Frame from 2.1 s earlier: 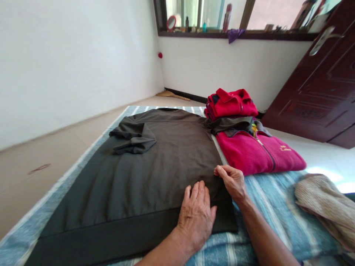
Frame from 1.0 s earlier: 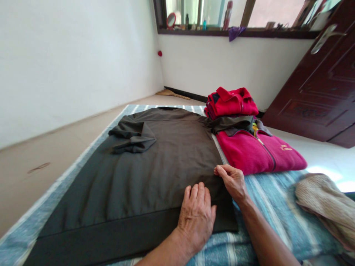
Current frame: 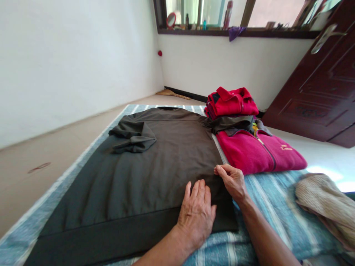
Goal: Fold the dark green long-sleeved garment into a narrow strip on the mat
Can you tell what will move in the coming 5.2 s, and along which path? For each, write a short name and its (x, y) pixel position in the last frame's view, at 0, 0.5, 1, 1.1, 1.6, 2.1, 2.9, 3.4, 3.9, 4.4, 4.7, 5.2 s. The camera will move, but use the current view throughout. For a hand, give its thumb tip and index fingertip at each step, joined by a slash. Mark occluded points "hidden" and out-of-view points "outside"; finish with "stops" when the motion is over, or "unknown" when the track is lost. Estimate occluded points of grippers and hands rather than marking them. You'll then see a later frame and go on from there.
left hand: (216, 204)/(210, 188) (217, 206)/(209, 188) (216, 207)/(211, 188) (217, 207)/(211, 188) (219, 208)/(211, 188) (219, 209)/(211, 188) (210, 195)/(210, 191) stops

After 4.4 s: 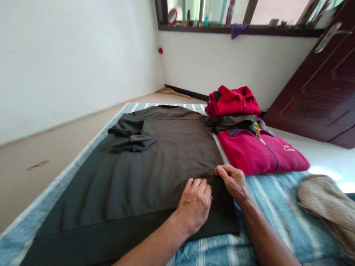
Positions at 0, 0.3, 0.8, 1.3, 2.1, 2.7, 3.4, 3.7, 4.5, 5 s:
left hand: (211, 196)/(211, 191) (211, 196)/(210, 190) (211, 196)/(211, 190) (211, 196)/(211, 190) (211, 196)/(210, 190) (211, 197)/(210, 190) (211, 197)/(210, 190) (212, 196)/(211, 190) (213, 189)/(211, 184) (219, 192)/(211, 171)
right hand: (217, 167)/(214, 172) (217, 167)/(214, 172) (217, 167)/(215, 172) (217, 167)/(214, 172) (217, 167)/(214, 172) (218, 166)/(215, 172) (217, 167)/(214, 172) (217, 167)/(214, 172) (217, 167)/(214, 173) (224, 164)/(221, 175)

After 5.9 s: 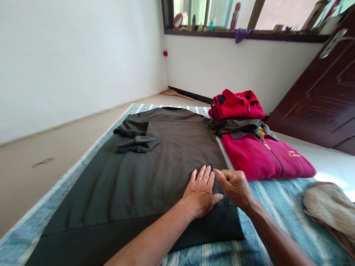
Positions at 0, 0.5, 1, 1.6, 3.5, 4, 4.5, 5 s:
dark green long-sleeved garment: (157, 168) (158, 168) (158, 168) (158, 169) (163, 152) (160, 153) (159, 157) (156, 162)
left hand: (223, 195)/(214, 173) (223, 196)/(217, 174) (223, 195)/(214, 172) (222, 193)/(214, 173) (246, 127)/(248, 124) (223, 101)/(221, 100) (173, 85)/(168, 86) unknown
right hand: (215, 171)/(228, 187) (207, 167)/(212, 178) (215, 161)/(217, 169) (219, 164)/(216, 165) unknown

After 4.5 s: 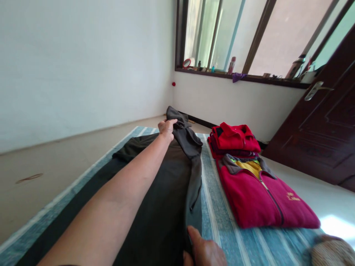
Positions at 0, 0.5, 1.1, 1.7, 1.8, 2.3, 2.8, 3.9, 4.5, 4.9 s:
dark green long-sleeved garment: (155, 188) (149, 197) (151, 198) (149, 201) (148, 201) (146, 203) (143, 206) (143, 203) (147, 200) (147, 200)

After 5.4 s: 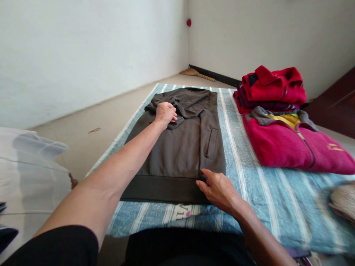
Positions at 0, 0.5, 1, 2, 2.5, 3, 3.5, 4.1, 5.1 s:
dark green long-sleeved garment: (177, 136) (171, 138) stops
left hand: (178, 109)/(177, 108) (216, 152)/(213, 140) (215, 156)/(210, 142) (204, 136)/(194, 129) (202, 138)/(192, 129) (199, 159)/(194, 146) (192, 190)/(190, 169) (193, 205)/(190, 179) (189, 183)/(192, 166)
right hand: (200, 180)/(201, 176) (217, 180)/(212, 173) (219, 186)/(212, 177) (218, 187)/(211, 177) (218, 187)/(211, 177) (219, 188)/(213, 178) (219, 187)/(213, 177) (219, 187)/(212, 177) (215, 180)/(209, 173)

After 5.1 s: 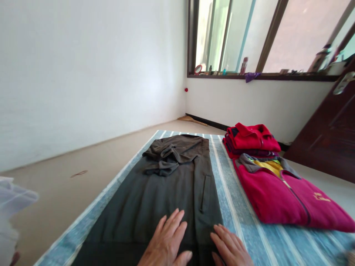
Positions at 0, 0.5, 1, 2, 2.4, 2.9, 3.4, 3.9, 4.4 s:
dark green long-sleeved garment: (165, 189) (165, 189) (165, 189) (166, 172) stops
left hand: (186, 253)/(189, 226) (212, 207)/(206, 187) unknown
right hand: (217, 247)/(209, 236) (204, 163)/(201, 161) (198, 159)/(197, 156) stops

